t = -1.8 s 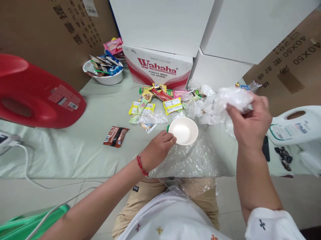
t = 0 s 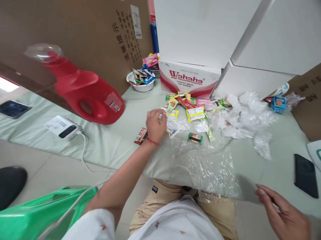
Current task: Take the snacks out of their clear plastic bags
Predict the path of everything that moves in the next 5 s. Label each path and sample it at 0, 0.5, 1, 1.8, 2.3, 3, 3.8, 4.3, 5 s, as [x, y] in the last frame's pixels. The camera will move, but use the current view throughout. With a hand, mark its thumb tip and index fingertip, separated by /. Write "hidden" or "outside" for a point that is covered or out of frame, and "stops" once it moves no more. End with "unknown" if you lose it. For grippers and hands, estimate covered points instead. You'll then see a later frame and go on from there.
white plastic bowl: [141, 85] [141, 83] [143, 83] [185, 97] [218, 73] outside [296, 110] [282, 95] [282, 95]
bunch of assorted snack packets: [142, 75] [142, 75] [143, 76] [177, 82] [192, 105] stops
left hand: [164, 114]/[167, 113] [152, 95]/[148, 90] [149, 93]/[146, 87] [178, 103]/[175, 103] [197, 79]/[195, 86] [223, 167]/[221, 170] [190, 160]/[197, 156] [194, 154]/[198, 152] [183, 172]/[188, 160]
right hand: [260, 195]/[257, 187] [254, 192]/[251, 185] [254, 190]/[251, 185] [257, 192]/[252, 185] [265, 193]/[259, 187] [311, 173]/[308, 172] unknown

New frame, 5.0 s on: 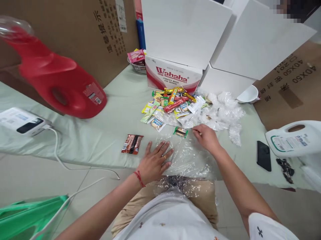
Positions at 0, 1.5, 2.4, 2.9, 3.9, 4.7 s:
clear plastic wrap sheet: [188, 157] [176, 154] stops
blue and white cracker packet: [157, 124] [154, 121] [178, 153] stops
blue and white cracker packet: hidden hidden hidden hidden [181, 110] [192, 131]
small crumpled clear plastic bag: [185, 120] [185, 120] [186, 134] [166, 124] [210, 120] hidden
crumpled clear plastic bag: [169, 119] [169, 119] [169, 119] [164, 119] [209, 119] hidden
left hand: [169, 162]/[174, 150] [163, 153]/[166, 143] stops
right hand: [193, 131]/[191, 132] [151, 125]/[158, 119] [185, 137]/[187, 133] [170, 121]/[169, 120] [208, 116]/[207, 119] [185, 133]/[189, 125]

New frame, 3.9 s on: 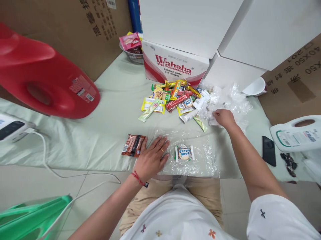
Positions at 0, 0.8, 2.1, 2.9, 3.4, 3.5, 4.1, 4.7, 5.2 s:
clear plastic wrap sheet: [191, 155] [191, 155] [183, 155] [186, 158] [187, 150] [185, 146] [188, 147] [182, 154] [186, 156]
blue and white cracker packet: [185, 105] [199, 129] [184, 153] [184, 153] [184, 153] [184, 153] [189, 153] [184, 153] [182, 153]
left hand: [168, 153]/[172, 143] [168, 153]/[171, 142] [165, 184]/[173, 185] [165, 173]/[168, 174] [156, 144]/[154, 138] [167, 156]/[171, 150] [185, 156]/[191, 152] [158, 145]/[160, 143] [175, 145]/[172, 149]
right hand: [213, 112]/[212, 115] [193, 133]/[195, 123] [215, 179]/[209, 176] [222, 158]/[217, 156] [218, 146]/[219, 136] [216, 151]/[216, 143] [186, 134]/[184, 131] [191, 163]/[178, 156] [187, 163]/[176, 158]

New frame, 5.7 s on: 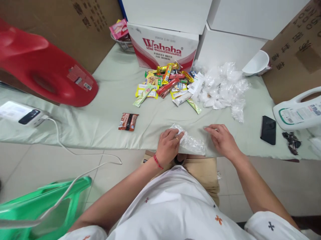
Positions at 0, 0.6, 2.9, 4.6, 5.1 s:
clear plastic wrap sheet: [188, 141] [182, 133] hidden hidden hidden
clear plastic wrap sheet: hidden hidden hidden [213, 127] [207, 129]
left hand: [177, 139]/[184, 133] [173, 140]/[177, 127] [170, 129]/[175, 128] [186, 132]/[194, 136] [194, 128]/[197, 137]
right hand: [212, 136]/[202, 130] [185, 123]/[183, 125] [252, 65]/[244, 71] [212, 134]/[209, 134] [217, 136]/[214, 140]

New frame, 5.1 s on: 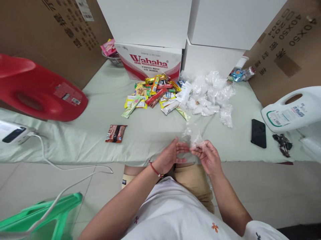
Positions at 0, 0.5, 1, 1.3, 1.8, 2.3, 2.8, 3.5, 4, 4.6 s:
clear plastic wrap sheet: [193, 137] [191, 144] [192, 155] [190, 155] [193, 152] [184, 138] [183, 115] [189, 142] hidden hidden
left hand: [180, 137]/[185, 145] [178, 145]/[173, 146] [182, 162]/[180, 162] [178, 148]/[172, 152] [174, 140]/[165, 150] [166, 127]/[159, 137] [146, 121]/[151, 118] [167, 145]/[172, 137] [157, 139]/[159, 137] [156, 140]/[159, 138]
right hand: [202, 144]/[201, 148] [222, 148]/[212, 147] [208, 141]/[207, 143] [205, 142]/[203, 143] [215, 133]/[214, 132] [203, 135]/[202, 135] [213, 115]/[214, 113] [217, 147]/[215, 150] [245, 169]/[245, 167] [217, 109]/[216, 106]

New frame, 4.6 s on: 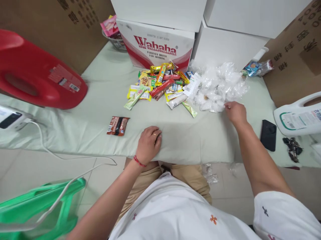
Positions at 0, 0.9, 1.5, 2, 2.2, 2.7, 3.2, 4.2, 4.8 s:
clear plastic wrap sheet: [226, 105] [176, 147] [177, 141] [178, 152] [183, 148] [193, 149] [183, 145] [183, 138] [178, 147]
left hand: [160, 136]/[163, 134] [168, 145]/[168, 148] [163, 135]/[160, 141] [166, 138]/[161, 140] [153, 132]/[151, 138] [187, 142]/[184, 146] [155, 135]/[147, 138] [185, 144]/[182, 154] [140, 134]/[136, 135]
right hand: [227, 107]/[226, 103] [184, 149]/[185, 150] [193, 133]/[193, 130] [191, 132]/[192, 136] [194, 130]/[197, 134] [200, 135]/[200, 140] [212, 128]/[215, 131] [195, 145]/[195, 141] [207, 139]/[208, 140]

